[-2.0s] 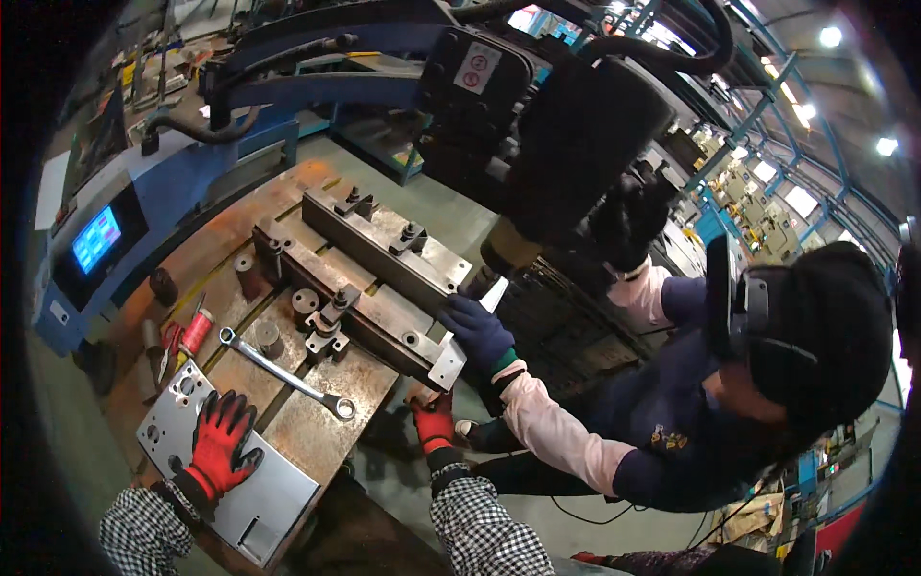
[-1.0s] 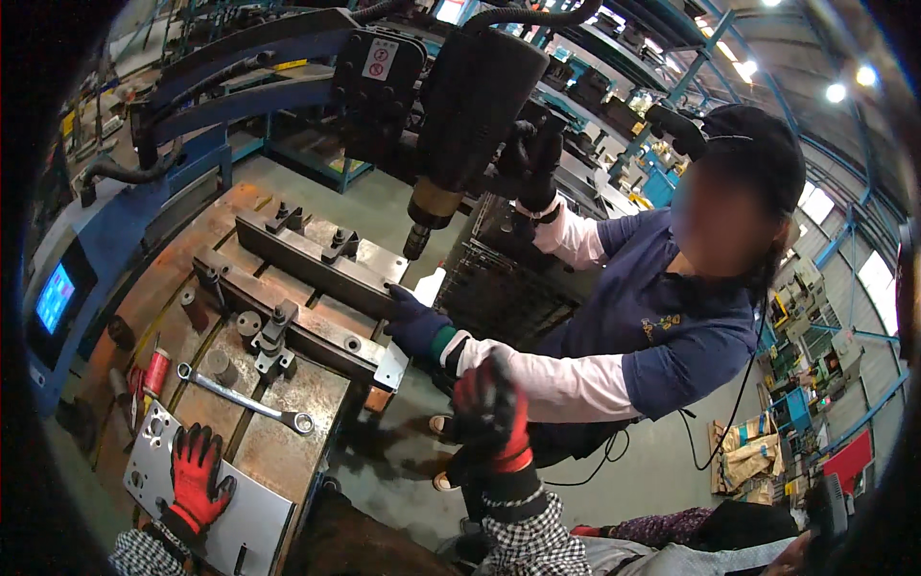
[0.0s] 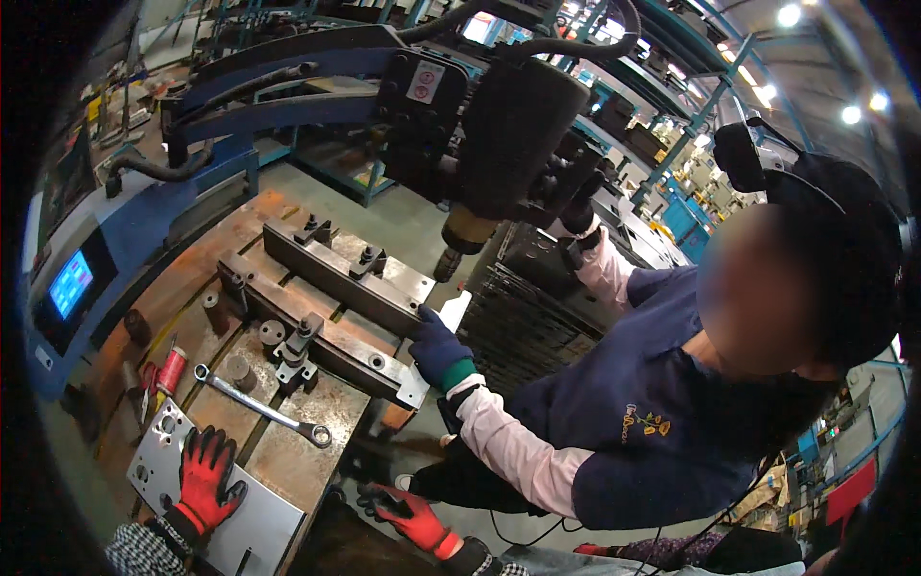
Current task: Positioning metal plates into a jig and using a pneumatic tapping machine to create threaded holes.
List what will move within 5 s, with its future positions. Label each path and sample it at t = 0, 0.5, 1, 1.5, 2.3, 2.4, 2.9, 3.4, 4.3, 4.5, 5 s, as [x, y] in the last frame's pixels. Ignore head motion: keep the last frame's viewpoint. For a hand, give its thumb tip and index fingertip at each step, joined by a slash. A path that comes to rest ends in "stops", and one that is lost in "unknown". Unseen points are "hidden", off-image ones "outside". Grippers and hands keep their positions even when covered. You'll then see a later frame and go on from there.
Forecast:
left hand: [240, 493]/[227, 444] [238, 496]/[225, 445] [237, 492]/[226, 445] [239, 493]/[229, 447] [252, 495]/[240, 446] [255, 495]/[244, 447] [258, 497]/[248, 447] [304, 504]/[286, 449] [238, 492]/[222, 440] [234, 487]/[221, 437] [241, 489]/[227, 444]
right hand: [322, 521]/[321, 499] [321, 539]/[302, 527] [327, 541]/[312, 524] [380, 523]/[364, 507] [389, 486]/[381, 472] [394, 486]/[386, 472] [439, 480]/[417, 468] [486, 525]/[474, 504] [413, 533]/[401, 517] [403, 531]/[392, 516] [414, 529]/[406, 515]

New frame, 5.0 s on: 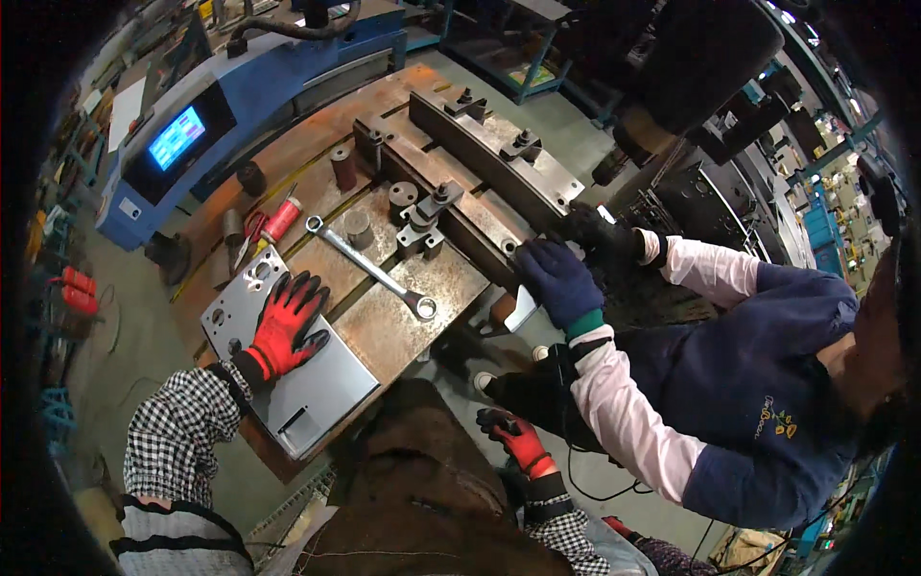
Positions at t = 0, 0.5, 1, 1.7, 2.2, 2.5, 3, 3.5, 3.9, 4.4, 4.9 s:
right hand: [482, 426]/[481, 408] [472, 430]/[471, 416] [476, 424]/[478, 411] [485, 423]/[480, 406] [481, 423]/[476, 407] [480, 423]/[475, 407] [481, 421]/[476, 406] [479, 425]/[475, 410] [479, 424]/[475, 407] [487, 302]/[524, 268] [492, 287]/[527, 263]

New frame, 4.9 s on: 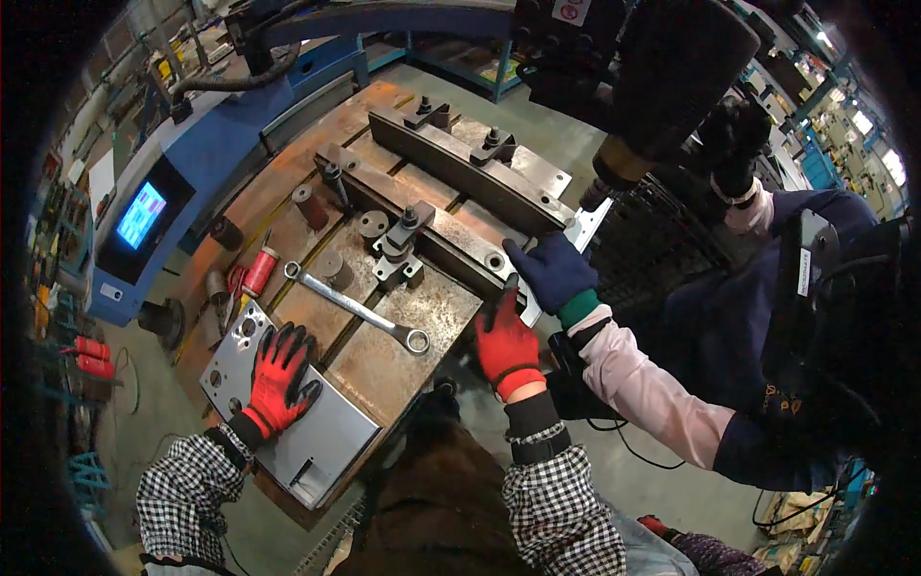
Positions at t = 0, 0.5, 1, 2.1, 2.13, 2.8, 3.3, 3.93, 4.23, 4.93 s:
right hand: [476, 318]/[511, 284] [479, 320]/[516, 287] [472, 323]/[510, 286] [506, 465]/[506, 463] [506, 465]/[506, 462] [519, 468]/[516, 458] stops

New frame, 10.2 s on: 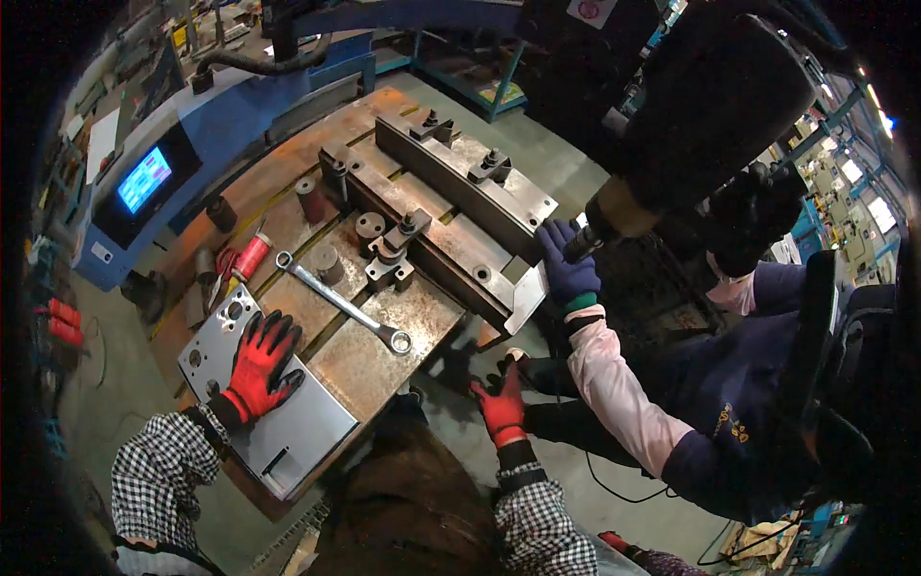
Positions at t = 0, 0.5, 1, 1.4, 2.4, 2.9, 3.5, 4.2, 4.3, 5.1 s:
bent silver metal plate: [531, 291] [537, 288] [534, 290] [534, 291] [532, 297] [524, 297] [524, 299] [522, 303] [520, 303] [535, 311]
right hand: [466, 386]/[508, 354] [482, 329]/[523, 313] [490, 331]/[515, 319] [488, 329]/[513, 317] [491, 334]/[505, 327] [487, 334]/[501, 325] [487, 333]/[501, 328] [487, 337]/[503, 334] [486, 338]/[504, 334] [504, 339]/[512, 332]

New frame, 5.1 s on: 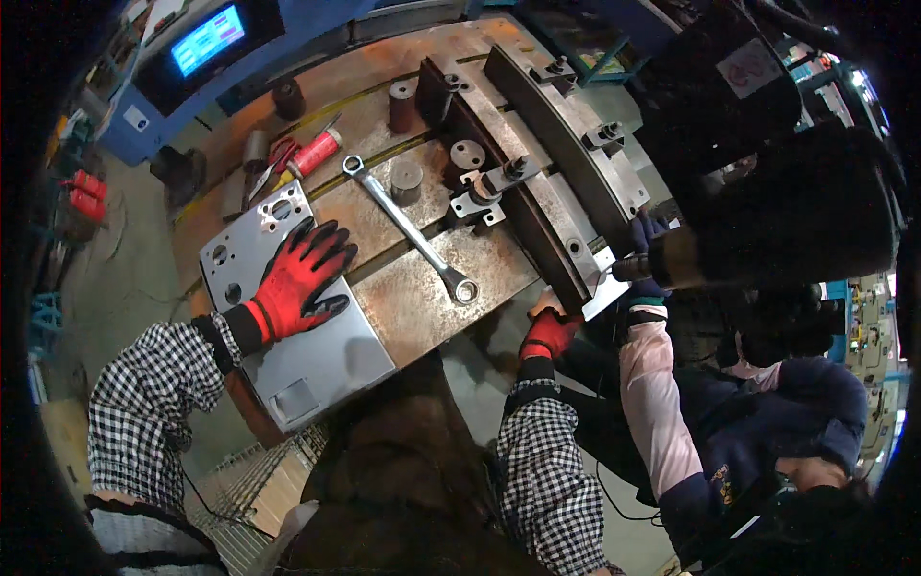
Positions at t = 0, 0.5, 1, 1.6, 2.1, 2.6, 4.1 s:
left hand: [337, 302]/[349, 247] [316, 310]/[326, 259] stops
right hand: [556, 304]/[564, 299] [526, 303]/[550, 301] [533, 312]/[560, 308] [532, 313]/[562, 309] [545, 304]/[554, 307] [544, 309]/[564, 305] [534, 304]/[557, 304]

